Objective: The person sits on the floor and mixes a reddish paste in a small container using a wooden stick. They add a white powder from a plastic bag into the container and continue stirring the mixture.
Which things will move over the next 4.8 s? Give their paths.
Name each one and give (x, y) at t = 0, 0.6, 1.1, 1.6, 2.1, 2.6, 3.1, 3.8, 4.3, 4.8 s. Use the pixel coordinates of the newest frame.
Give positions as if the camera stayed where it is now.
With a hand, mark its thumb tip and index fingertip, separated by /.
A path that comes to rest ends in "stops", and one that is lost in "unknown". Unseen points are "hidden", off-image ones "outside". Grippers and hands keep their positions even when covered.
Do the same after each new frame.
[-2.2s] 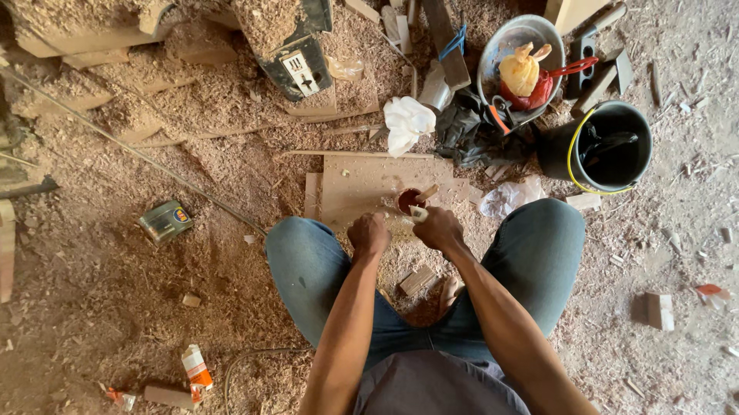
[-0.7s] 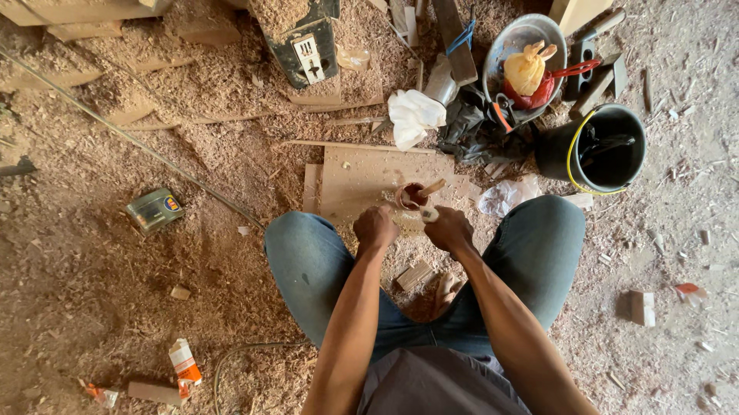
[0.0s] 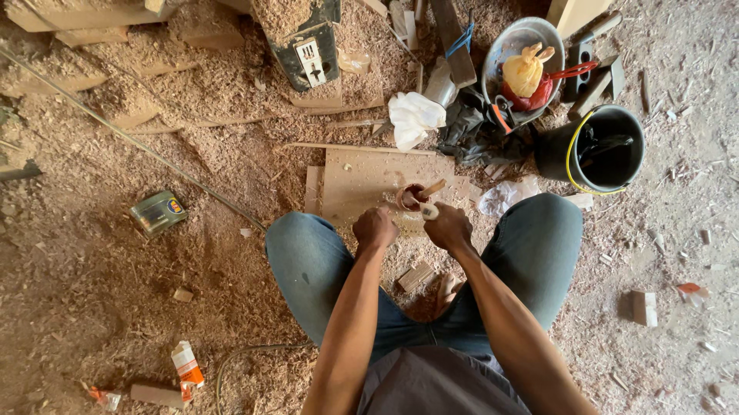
blue and white glue pouch: (428, 211) (427, 216) (441, 198) (460, 178) stops
left hand: (382, 226)/(384, 213) (383, 227)/(384, 208) (389, 225)/(381, 208) (410, 213)/(397, 186) (405, 209)/(393, 189) (412, 211)/(400, 179) stops
right hand: (428, 216)/(429, 211) (433, 225)/(437, 224) (435, 207)/(450, 194) (419, 194)/(418, 187) (428, 195)/(423, 189) (427, 198)/(418, 193) (426, 198)/(416, 195) (423, 198)/(417, 192) stops

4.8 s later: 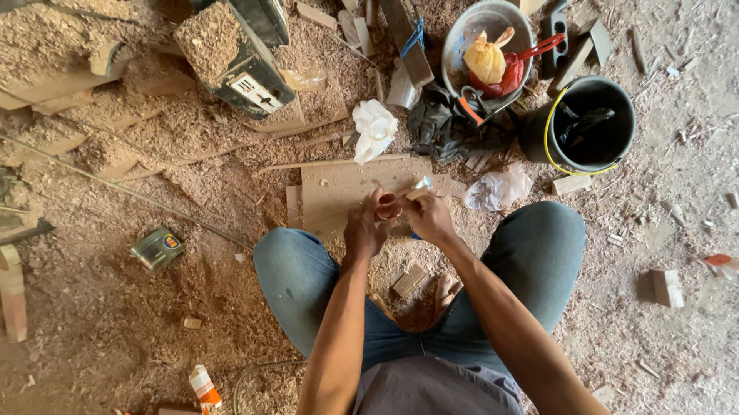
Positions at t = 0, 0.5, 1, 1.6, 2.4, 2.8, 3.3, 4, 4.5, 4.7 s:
wooden stirring stick: (405, 194) (407, 191) (398, 198) (395, 201) (402, 194) (411, 186) (414, 190) (412, 192) (418, 186) (420, 187)
left hand: (394, 217)/(379, 188) (393, 210)/(379, 191) (382, 207)/(376, 186) (381, 211)/(374, 183) (384, 210)/(376, 183) (386, 208)/(376, 184) (386, 210)/(374, 183) (387, 209)/(375, 187) (395, 213)/(378, 192) (392, 216)/(377, 194)
right hand: (406, 198)/(400, 193) (406, 196)/(400, 196) (393, 204)/(387, 201) (393, 205)/(388, 206) (400, 204)/(392, 200) (403, 195)/(400, 193) (405, 189)/(401, 190) (405, 190)/(401, 191) (402, 193)/(402, 197) (401, 196)/(399, 201)

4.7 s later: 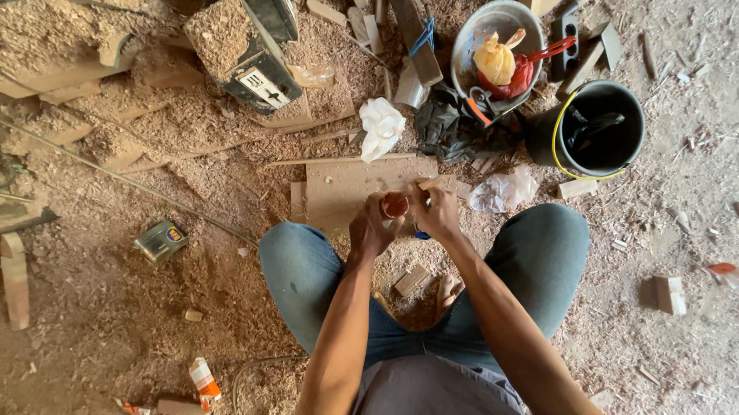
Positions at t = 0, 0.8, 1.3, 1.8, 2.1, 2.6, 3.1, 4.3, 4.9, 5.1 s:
wooden stirring stick: (425, 186) (409, 198) (399, 199) (413, 200) (432, 196) (407, 200) (402, 204) (405, 195) (410, 196) (404, 201)
left hand: (396, 214)/(382, 192) (388, 218)/(381, 196) (384, 224)/(377, 192) (394, 231)/(382, 200) (397, 228)/(383, 199) stops
right hand: (406, 194)/(404, 199) (403, 201)/(401, 203) (395, 204)/(389, 200) (407, 205)/(407, 208) (418, 194)/(413, 202) (405, 202)/(401, 203) stops

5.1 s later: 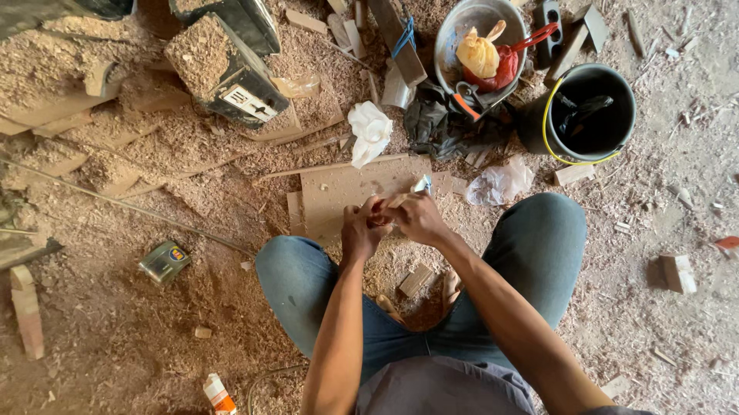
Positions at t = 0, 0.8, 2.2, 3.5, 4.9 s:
small cup of reddish paste: (379, 213) (386, 209) (387, 210) (380, 212) (371, 200)
wooden stirring stick: (396, 202) (414, 184) (405, 193) (399, 202) hidden
left hand: (390, 227)/(375, 197) (391, 228)/(378, 194) (394, 227)/(377, 194) (392, 224)/(378, 201) (376, 215)/(342, 193)
right hand: (393, 206)/(391, 208) (399, 195)/(405, 206) (401, 199)/(400, 203) (402, 201)/(398, 209) (418, 158)/(427, 155)

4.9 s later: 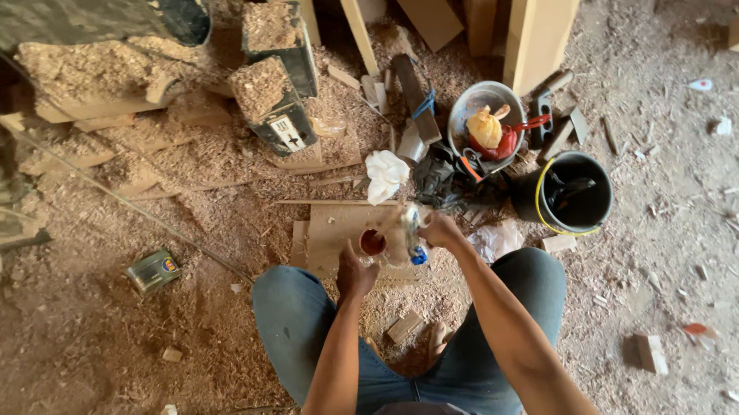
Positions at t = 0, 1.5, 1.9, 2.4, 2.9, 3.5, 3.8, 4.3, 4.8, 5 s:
white plastic bag of powder: (386, 175) (482, 254) (442, 274) (458, 287) (451, 283) (420, 278) (419, 270) (415, 264) (415, 257) (416, 257)
left hand: (374, 265)/(345, 239) (461, 279)/(460, 269) (438, 276)/(444, 249) (419, 284)/(469, 279) (402, 296)/(455, 291) (412, 307)/(433, 294) (414, 292)/(431, 281) (420, 281)/(432, 275) (426, 280)/(436, 270) (428, 281)/(440, 269)
right hand: (420, 219)/(428, 218) (492, 244)/(481, 211) (469, 292)/(458, 256) (474, 224)/(461, 203) (455, 224)/(443, 201) (386, 219)/(381, 215) (384, 219)/(375, 214) (382, 224)/(373, 220) (386, 220)/(379, 216) (387, 219)/(383, 215)

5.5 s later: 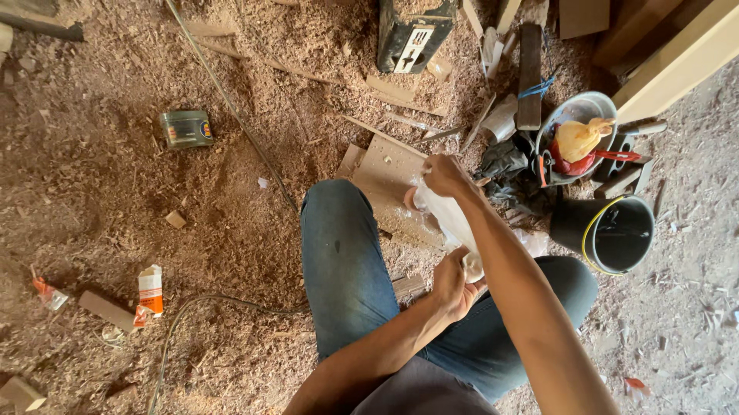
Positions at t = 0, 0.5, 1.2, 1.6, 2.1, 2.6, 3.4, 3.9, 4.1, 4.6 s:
wooden stirring stick: (480, 185) (480, 185) (480, 185) (480, 185) (468, 187) (482, 197) (462, 199) (459, 197) (456, 195) (448, 195)
white plastic bag of powder: (450, 221) (465, 232) (480, 127) (466, 126) stops
left hand: (468, 249)/(483, 246) (469, 260)/(481, 259) (401, 224)/(408, 228) (395, 203)/(386, 181) (404, 218)/(405, 182) (411, 222)/(407, 186) (410, 225)/(411, 190) (411, 226)/(408, 191) (414, 226)/(411, 190) (419, 226)/(409, 190)
right hand: (427, 178)/(425, 171) (434, 169)/(435, 165) (509, 115)/(511, 98) (472, 187)/(480, 167) (434, 195)/(431, 199) (437, 201)/(433, 204) (423, 207)/(423, 213) stops

